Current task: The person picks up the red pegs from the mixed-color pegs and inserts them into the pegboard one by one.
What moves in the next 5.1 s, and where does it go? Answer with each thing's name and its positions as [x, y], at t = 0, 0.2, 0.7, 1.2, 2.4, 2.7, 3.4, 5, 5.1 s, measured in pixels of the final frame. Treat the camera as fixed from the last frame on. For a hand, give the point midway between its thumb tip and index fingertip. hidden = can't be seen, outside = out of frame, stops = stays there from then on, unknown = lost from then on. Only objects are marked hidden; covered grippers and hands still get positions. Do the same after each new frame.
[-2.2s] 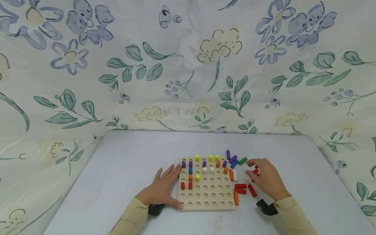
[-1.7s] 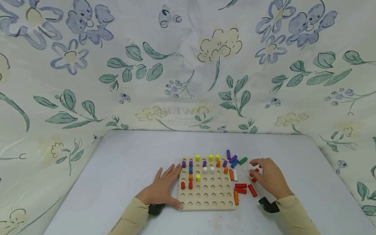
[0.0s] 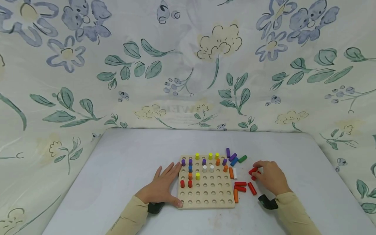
red cylindrical peg: [253, 170] [252, 170] [251, 171] [251, 171] [249, 169] [248, 168] [246, 168] [238, 168] [237, 169]
right hand: [243, 171] [241, 172] [238, 173] [237, 173] [236, 170] [235, 169] [232, 169] [225, 169] [225, 169]

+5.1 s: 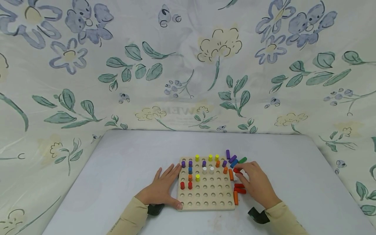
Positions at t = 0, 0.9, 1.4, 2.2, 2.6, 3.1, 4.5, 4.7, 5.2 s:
red cylindrical peg: [237, 170] [232, 173] [229, 175] [222, 179] [218, 179] [212, 181] [200, 184] stops
right hand: [225, 170] [220, 175] [218, 175] [211, 180] [207, 180] [201, 182] [190, 183] stops

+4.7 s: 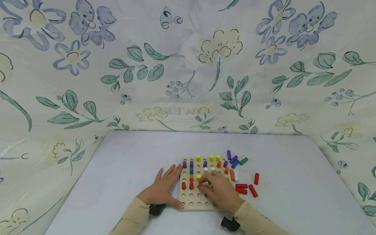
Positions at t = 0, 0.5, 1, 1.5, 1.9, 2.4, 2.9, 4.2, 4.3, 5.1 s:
right hand: [190, 184] [189, 185] [188, 185] [189, 185] [189, 185] [192, 183] [202, 180] [224, 176] [226, 175] [239, 172]

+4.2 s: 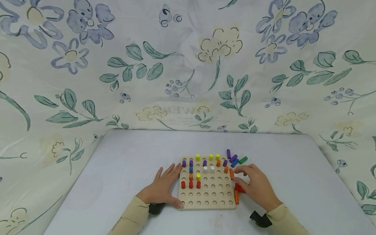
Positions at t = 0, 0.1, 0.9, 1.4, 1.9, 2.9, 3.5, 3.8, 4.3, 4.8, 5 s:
right hand: [223, 175] [225, 175] [238, 171] [242, 172] [244, 175] [244, 180] stops

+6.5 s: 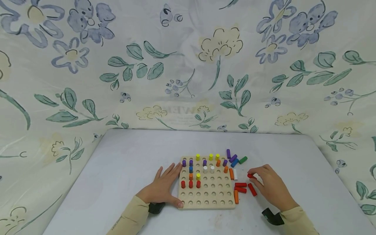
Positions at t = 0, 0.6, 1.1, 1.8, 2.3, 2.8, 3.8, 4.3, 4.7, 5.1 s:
red cylindrical peg: [251, 176] [247, 176] [242, 177] [232, 179] [227, 179] [222, 180] [213, 182] [210, 183] stops
right hand: [238, 176] [235, 176] [230, 178] [221, 179] [216, 180] [211, 181] [201, 183] [198, 183] stops

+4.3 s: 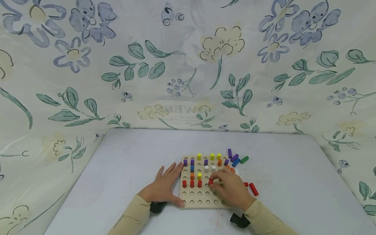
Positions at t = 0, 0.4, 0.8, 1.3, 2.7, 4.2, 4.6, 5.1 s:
right hand: [200, 183] [198, 183] [197, 182] [197, 183] [207, 178] [227, 175] [227, 178] [229, 180]

